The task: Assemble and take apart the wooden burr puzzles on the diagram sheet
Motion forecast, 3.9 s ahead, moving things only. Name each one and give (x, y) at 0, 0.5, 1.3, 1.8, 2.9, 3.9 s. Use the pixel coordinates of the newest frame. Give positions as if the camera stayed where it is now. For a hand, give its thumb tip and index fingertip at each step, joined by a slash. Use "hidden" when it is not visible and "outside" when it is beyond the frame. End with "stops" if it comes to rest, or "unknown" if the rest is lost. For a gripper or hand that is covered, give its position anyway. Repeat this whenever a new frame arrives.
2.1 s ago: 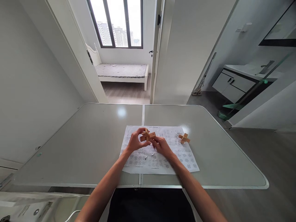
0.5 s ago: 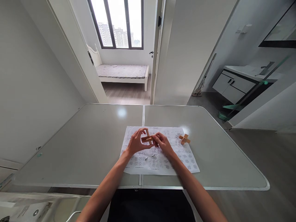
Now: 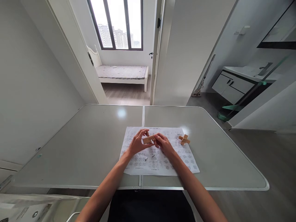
reddish notched wooden puzzle piece: (148, 140) (156, 131) (152, 133) (152, 136) hidden (151, 134)
left hand: (153, 144)/(150, 131) (150, 138)/(151, 135) (152, 142)/(151, 134) (152, 140)/(150, 133) (150, 140)/(154, 132) (147, 135)/(153, 131)
right hand: (155, 135)/(156, 140) (164, 129)/(162, 133) (158, 135)/(158, 137) (157, 136)/(158, 133) (152, 139)/(147, 135) (152, 139)/(148, 135)

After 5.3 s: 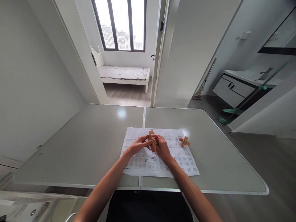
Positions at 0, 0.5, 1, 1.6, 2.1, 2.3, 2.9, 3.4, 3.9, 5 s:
reddish notched wooden puzzle piece: (152, 134) (152, 134) (152, 134) (152, 134) (152, 134) (153, 137) (152, 138) (151, 140) (151, 140) (135, 132)
reddish slotted wooden puzzle piece: (152, 145) (151, 145) (148, 142) (147, 137) (149, 141) (149, 142) (149, 143) (148, 143) (148, 144) (133, 135)
reddish notched wooden puzzle piece: (152, 141) (151, 141) (153, 142) (160, 133) (156, 135) (157, 135) (156, 135) (155, 137) (153, 138) (137, 130)
left hand: (152, 141)/(156, 137) (150, 141)/(153, 143) (147, 138)/(150, 140) (149, 135)/(147, 130) (148, 137)/(147, 134) (148, 137)/(147, 134) (153, 148)/(153, 136) (154, 149)/(153, 136) (152, 147)/(153, 135) (139, 133)/(134, 128)
right hand: (155, 141)/(150, 138) (157, 143)/(150, 141) (159, 144)/(152, 142) (161, 138)/(158, 135) (157, 138)/(154, 135) (157, 137)/(154, 133) (157, 138)/(155, 132) (158, 137)/(155, 133) (154, 143)/(151, 132) (153, 142)/(150, 135)

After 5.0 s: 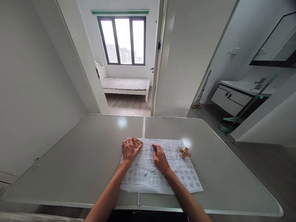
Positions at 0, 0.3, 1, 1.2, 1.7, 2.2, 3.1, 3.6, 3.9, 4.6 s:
pale notched wooden puzzle piece: (185, 153) (185, 153) (185, 153) (187, 153) (187, 154) (184, 150) (167, 144) (167, 144) (166, 144) (156, 146)
left hand: (140, 144)/(134, 139) (141, 143)/(138, 138) (145, 147)/(146, 145) stops
right hand: (154, 153)/(151, 146) (157, 150)/(158, 144) (169, 146)/(177, 144) (170, 147)/(177, 144) (170, 147)/(179, 144) (168, 147)/(175, 144) (159, 144)/(165, 146) (161, 145)/(164, 144) (162, 144)/(164, 142) (160, 145)/(159, 151)

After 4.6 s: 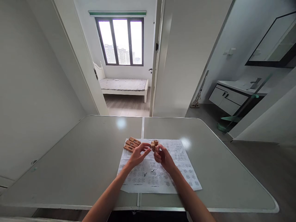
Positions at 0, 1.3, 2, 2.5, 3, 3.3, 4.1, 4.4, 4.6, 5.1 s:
pale notched wooden puzzle piece: (154, 146) (148, 146) (149, 147) stops
left hand: (151, 149)/(152, 147) (151, 152)/(151, 141) (150, 152)/(152, 142) (148, 151)/(155, 145) (153, 154)/(154, 143) (153, 154)/(152, 140) (154, 158)/(154, 145) stops
right hand: (159, 145)/(159, 151) (154, 148)/(152, 150) (152, 152)/(150, 156) (153, 153)/(150, 160) (150, 153)/(149, 152) (153, 149)/(153, 146) (151, 154)/(153, 154) (151, 153)/(154, 153) stops

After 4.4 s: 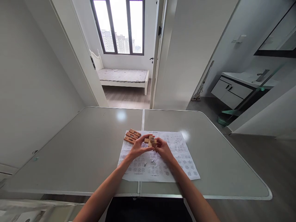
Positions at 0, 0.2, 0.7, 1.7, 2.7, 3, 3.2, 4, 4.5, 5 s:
pale notched wooden puzzle piece: (152, 142) (152, 142) (151, 143) (151, 143) (151, 148) stops
left hand: (154, 149)/(153, 135) (154, 149)/(152, 136) (154, 149)/(152, 136) (154, 147)/(151, 136) (155, 155)/(153, 143) (156, 155)/(154, 143) (156, 152)/(153, 142) (150, 140)/(149, 143) (150, 140)/(149, 143) (149, 139)/(152, 144)
right hand: (151, 145)/(153, 145) (151, 145)/(154, 144) (151, 144)/(155, 145) (150, 144)/(150, 140) (153, 141)/(153, 140) (154, 140)/(153, 140) (154, 139)/(154, 140) (152, 141)/(154, 138) (152, 141)/(155, 137) (157, 139)/(154, 138)

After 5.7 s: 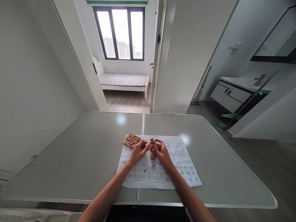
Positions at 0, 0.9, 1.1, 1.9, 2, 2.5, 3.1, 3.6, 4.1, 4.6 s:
pale notched wooden puzzle piece: (153, 155) (153, 155) (153, 155) (153, 155) (153, 155) (151, 154) (142, 148) (124, 149) stops
pale notched wooden puzzle piece: (148, 145) (148, 145) (146, 147) (147, 152) (147, 153) (147, 155) (138, 149) (121, 151) stops
pale notched wooden puzzle piece: (153, 143) (162, 144) (162, 144) (158, 147) (158, 148) (154, 155) (145, 149) (127, 147) stops
left hand: (151, 145)/(150, 146) (148, 145)/(147, 144) (148, 147)/(147, 145) (153, 157)/(152, 144) (154, 160)/(153, 145) (154, 162)/(154, 150) (145, 153)/(143, 144) (127, 150)/(123, 144) (125, 150)/(120, 146) (117, 144)/(116, 143)
right hand: (153, 144)/(153, 141) (159, 144)/(159, 139) (159, 145)/(159, 141) (156, 146)/(156, 142) (156, 146)/(155, 144) (157, 145)/(154, 145) (156, 144)/(154, 145) (154, 145)/(152, 147) stops

